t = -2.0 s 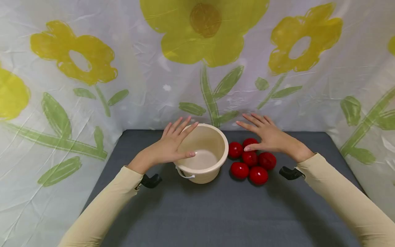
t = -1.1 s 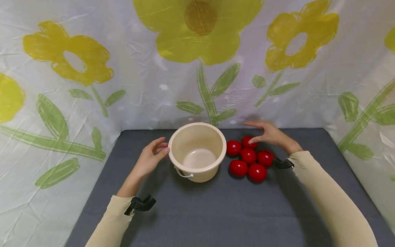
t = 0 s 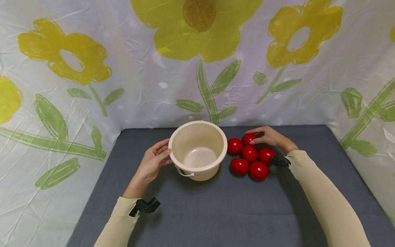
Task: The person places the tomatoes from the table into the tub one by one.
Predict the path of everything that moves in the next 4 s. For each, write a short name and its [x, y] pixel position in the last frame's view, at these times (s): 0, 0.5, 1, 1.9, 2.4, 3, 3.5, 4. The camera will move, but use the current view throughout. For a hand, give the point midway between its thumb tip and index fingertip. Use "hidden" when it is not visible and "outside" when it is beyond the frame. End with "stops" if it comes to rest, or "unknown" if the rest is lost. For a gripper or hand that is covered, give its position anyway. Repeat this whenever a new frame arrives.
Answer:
red tomato: [249, 141] [249, 137] [246, 129] [229, 116] [215, 118] [200, 123] [193, 130] [189, 138]
right hand: [244, 137] [244, 134] [241, 126] [224, 113] [210, 114] [195, 119] [187, 126] [182, 132]

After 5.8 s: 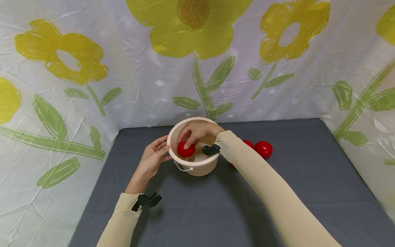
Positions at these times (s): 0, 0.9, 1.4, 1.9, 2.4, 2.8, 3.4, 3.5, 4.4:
red tomato: [186, 149] [191, 159] stops
right hand: [179, 145] [180, 147] [178, 142] [189, 125] [219, 111] [229, 121] [225, 135] [225, 136] [225, 139]

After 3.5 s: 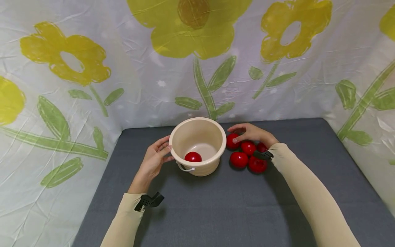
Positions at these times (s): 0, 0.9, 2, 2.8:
red tomato: [233, 141] [233, 141] [231, 118] [205, 108]
right hand: [227, 135] [226, 139] [226, 114] [200, 104]

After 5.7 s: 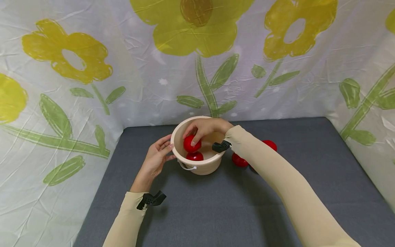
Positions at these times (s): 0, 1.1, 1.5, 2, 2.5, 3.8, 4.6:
red tomato: [192, 144] [209, 158] stops
red tomato: [250, 148] [250, 148] [250, 148] [250, 148] [250, 148] [251, 140] [244, 116]
right hand: [184, 141] [186, 140] [188, 129] [215, 116] [238, 133] [242, 139] [235, 114]

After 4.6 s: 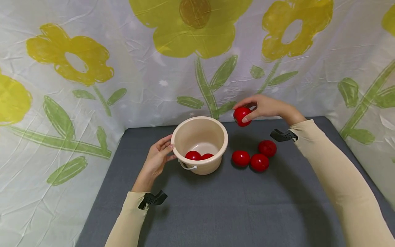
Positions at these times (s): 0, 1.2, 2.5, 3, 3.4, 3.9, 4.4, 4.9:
red tomato: [243, 116] [201, 122] [197, 142] [198, 144] [203, 146] stops
right hand: [234, 114] [192, 120] [189, 142] [189, 144] [188, 143] [187, 136] [209, 120] [234, 136]

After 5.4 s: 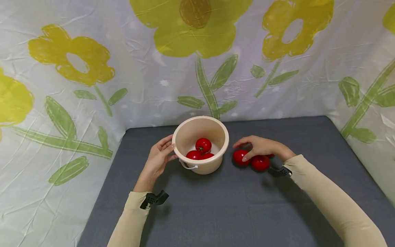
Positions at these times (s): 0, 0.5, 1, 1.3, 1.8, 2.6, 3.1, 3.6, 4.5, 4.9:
red tomato: [241, 158] [241, 158] [241, 158] [240, 160] [244, 139] [217, 114] [198, 122] [192, 134] [192, 139] [192, 141]
right hand: [234, 153] [234, 156] [234, 156] [232, 158] [236, 139] [209, 112] [191, 119] [184, 132] [184, 139] [184, 141]

